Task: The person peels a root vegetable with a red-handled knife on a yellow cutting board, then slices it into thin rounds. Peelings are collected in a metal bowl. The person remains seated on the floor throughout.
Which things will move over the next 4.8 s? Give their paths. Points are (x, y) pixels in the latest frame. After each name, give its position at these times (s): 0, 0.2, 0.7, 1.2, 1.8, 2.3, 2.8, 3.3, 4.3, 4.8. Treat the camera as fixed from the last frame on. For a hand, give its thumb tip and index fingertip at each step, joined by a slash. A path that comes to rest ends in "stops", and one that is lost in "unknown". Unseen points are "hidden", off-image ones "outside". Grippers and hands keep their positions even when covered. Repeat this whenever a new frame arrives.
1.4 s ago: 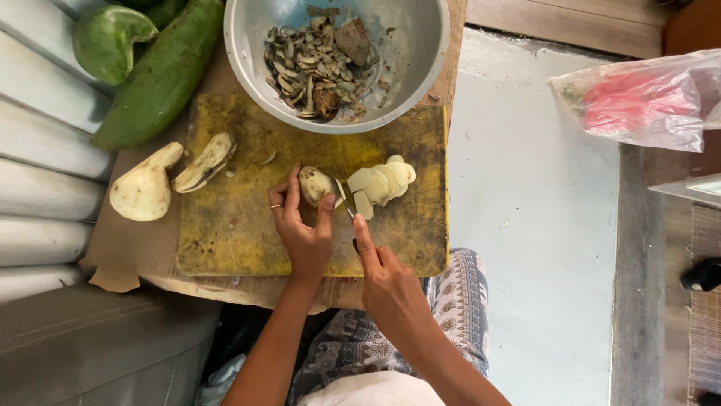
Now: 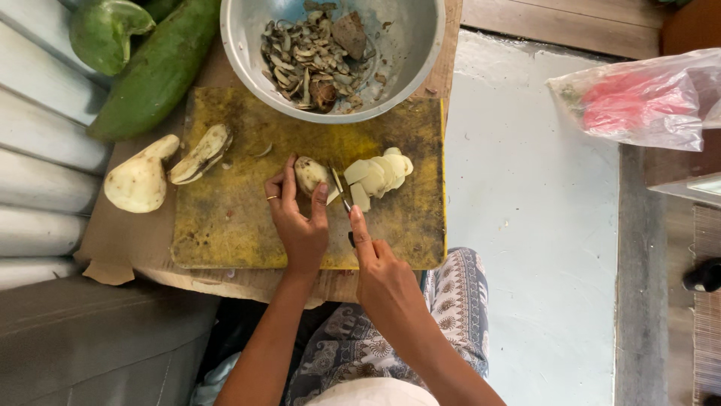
red-handled knife: (347, 206) (344, 199) (359, 235) (347, 215) (340, 198) (359, 227) (344, 211) (347, 204) (345, 213) (344, 207)
right hand: (372, 264)/(360, 210) (365, 253)/(352, 197) (386, 290)/(371, 239) (373, 271)/(363, 216) (366, 254)/(351, 196) (386, 281)/(375, 231) (368, 271)/(359, 215) (366, 254)/(356, 199) (368, 272)/(355, 213) (365, 261)/(352, 208)

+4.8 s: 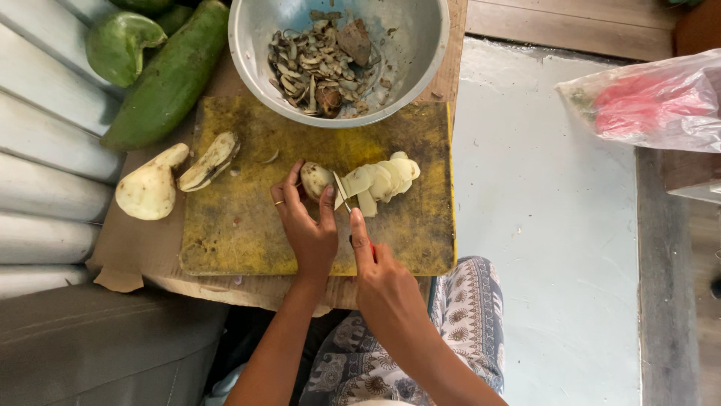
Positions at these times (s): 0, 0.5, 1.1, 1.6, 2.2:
right hand: (375, 268)/(360, 214) (372, 269)/(357, 212) (381, 279)/(374, 227) (380, 280)/(369, 224) (375, 281)/(361, 227)

